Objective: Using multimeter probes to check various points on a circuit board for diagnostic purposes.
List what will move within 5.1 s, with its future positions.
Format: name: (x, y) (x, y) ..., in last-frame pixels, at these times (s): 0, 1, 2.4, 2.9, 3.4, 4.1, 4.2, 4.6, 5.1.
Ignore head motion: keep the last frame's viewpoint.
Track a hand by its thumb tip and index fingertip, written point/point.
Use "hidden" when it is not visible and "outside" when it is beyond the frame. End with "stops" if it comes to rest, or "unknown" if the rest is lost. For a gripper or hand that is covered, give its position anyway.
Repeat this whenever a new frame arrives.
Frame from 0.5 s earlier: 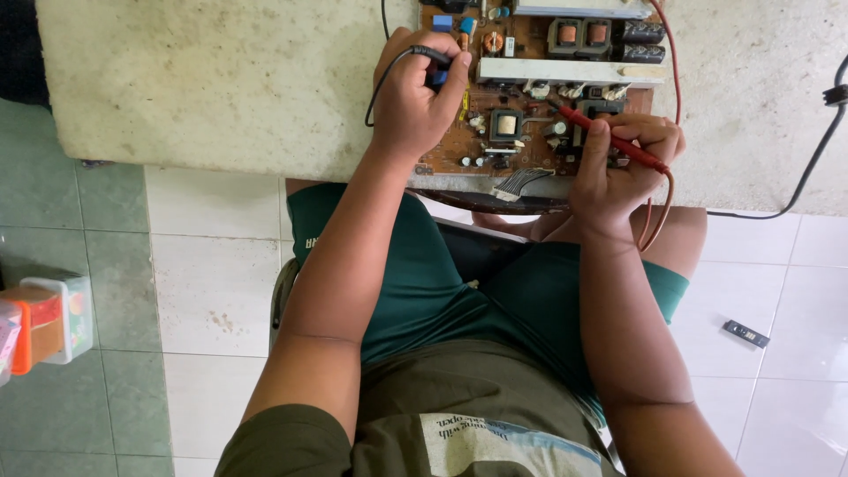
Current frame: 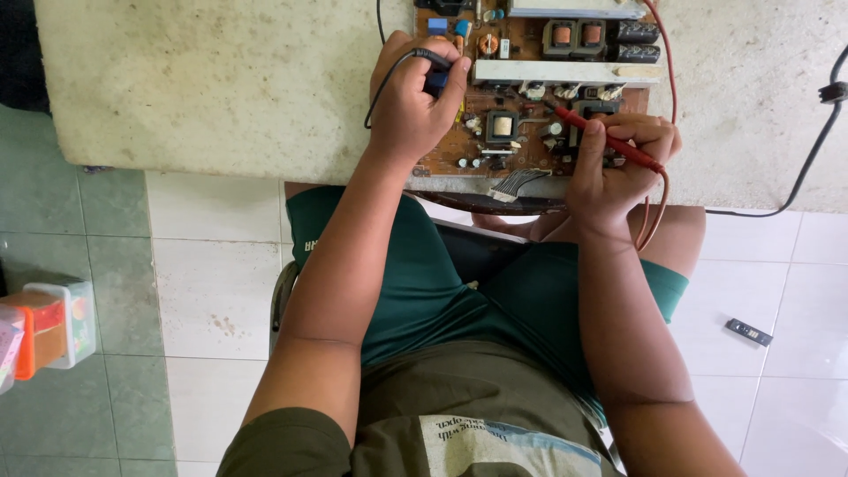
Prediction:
red multimeter probe: (607, 136) (611, 145) (624, 142) stops
black multimeter probe: (436, 58) (437, 57) (437, 56) (435, 60) (432, 55) (458, 7) stops
left hand: (466, 63)/(458, 68) (467, 63)/(457, 64) (468, 63)/(457, 60) (462, 61)/(455, 63) (461, 54)/(456, 38) unknown
right hand: (601, 119)/(611, 140) (608, 127)/(610, 142) (621, 127)/(626, 138) stops

